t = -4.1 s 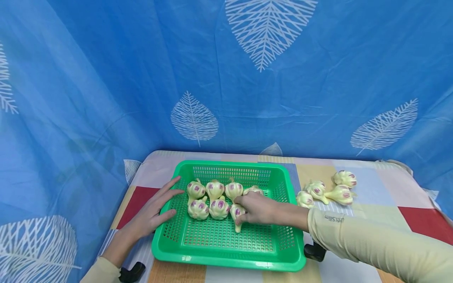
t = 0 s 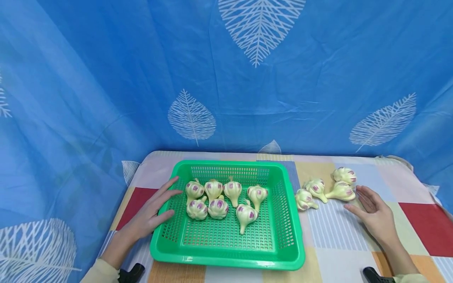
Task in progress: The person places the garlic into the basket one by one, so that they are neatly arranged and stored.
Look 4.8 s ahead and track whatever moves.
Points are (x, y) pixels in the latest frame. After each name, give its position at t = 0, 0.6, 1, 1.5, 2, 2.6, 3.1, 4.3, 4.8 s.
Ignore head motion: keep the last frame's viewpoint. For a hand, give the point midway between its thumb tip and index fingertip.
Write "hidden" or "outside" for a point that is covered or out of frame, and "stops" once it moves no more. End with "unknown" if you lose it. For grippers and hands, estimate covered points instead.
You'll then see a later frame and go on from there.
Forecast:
white garlic bulb with purple streaks: (343, 192) (343, 192) (342, 191) (340, 193) (341, 193) (342, 187) (308, 189) (262, 212) (261, 212)
right hand: (357, 196) (354, 187) (346, 189) (339, 188) (342, 189) (342, 183) (307, 187) (263, 220) (262, 221)

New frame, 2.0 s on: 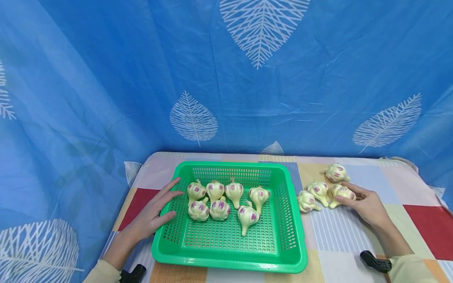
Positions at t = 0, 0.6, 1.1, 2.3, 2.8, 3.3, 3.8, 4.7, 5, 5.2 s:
white garlic bulb with purple streaks: (343, 195) (345, 189) (310, 192) (264, 214) (263, 214) (263, 213) (268, 214) stops
right hand: (345, 191) (345, 185) (309, 189) (264, 222) (264, 223) (264, 220) (263, 213) (309, 218) (326, 225) (339, 224)

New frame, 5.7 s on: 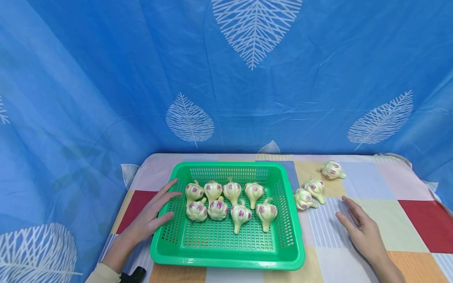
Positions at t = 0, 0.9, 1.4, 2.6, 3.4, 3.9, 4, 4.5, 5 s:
white garlic bulb with purple streaks: (332, 170) (332, 170) (330, 168) (325, 167) (273, 186) (234, 204) (228, 207) (202, 225) (191, 234)
right hand: (343, 205) (345, 172) (333, 165) (325, 166) (271, 189) (229, 206) (223, 210) (197, 233) (185, 240)

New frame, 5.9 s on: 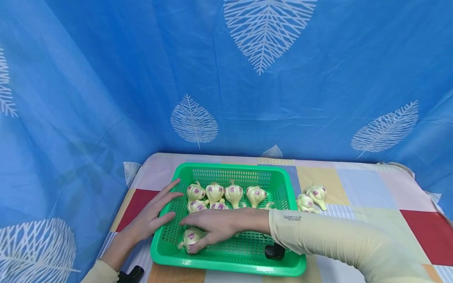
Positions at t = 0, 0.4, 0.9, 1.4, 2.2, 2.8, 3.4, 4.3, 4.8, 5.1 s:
white garlic bulb with purple streaks: (316, 193) (316, 193) (316, 193) (316, 193) (316, 193) (316, 193) (316, 192) (317, 193) (325, 187) (324, 183)
right hand: (185, 238) (195, 240) (231, 226) (270, 221) (326, 230) (345, 213) (322, 190) (316, 193) (326, 186) (323, 182)

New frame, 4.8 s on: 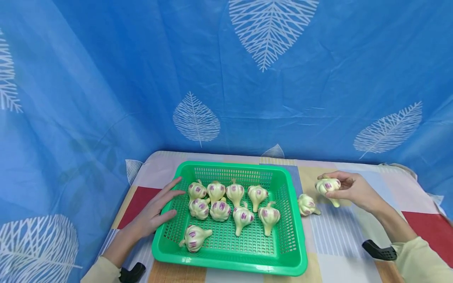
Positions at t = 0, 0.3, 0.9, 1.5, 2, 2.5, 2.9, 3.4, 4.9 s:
white garlic bulb with purple streaks: (328, 187) (326, 183) (288, 201) (243, 228) (223, 232) (215, 236) (210, 239) (211, 240) (213, 237)
right hand: (327, 186) (325, 183) (288, 203) (240, 232) (222, 242) (214, 247) (211, 249) (210, 247) (292, 216)

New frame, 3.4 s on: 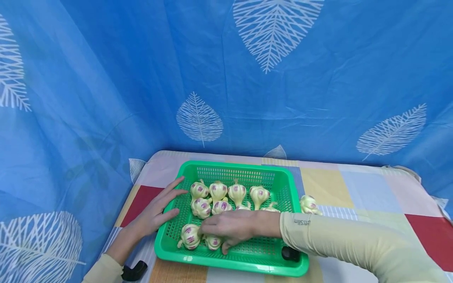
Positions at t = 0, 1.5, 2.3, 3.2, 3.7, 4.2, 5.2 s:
white garlic bulb with purple streaks: (309, 204) (309, 204) (309, 204) (309, 204) (304, 198) (305, 198) (315, 186)
right hand: (212, 247) (294, 218) (336, 226) (312, 202) (298, 197) (298, 202) (311, 190)

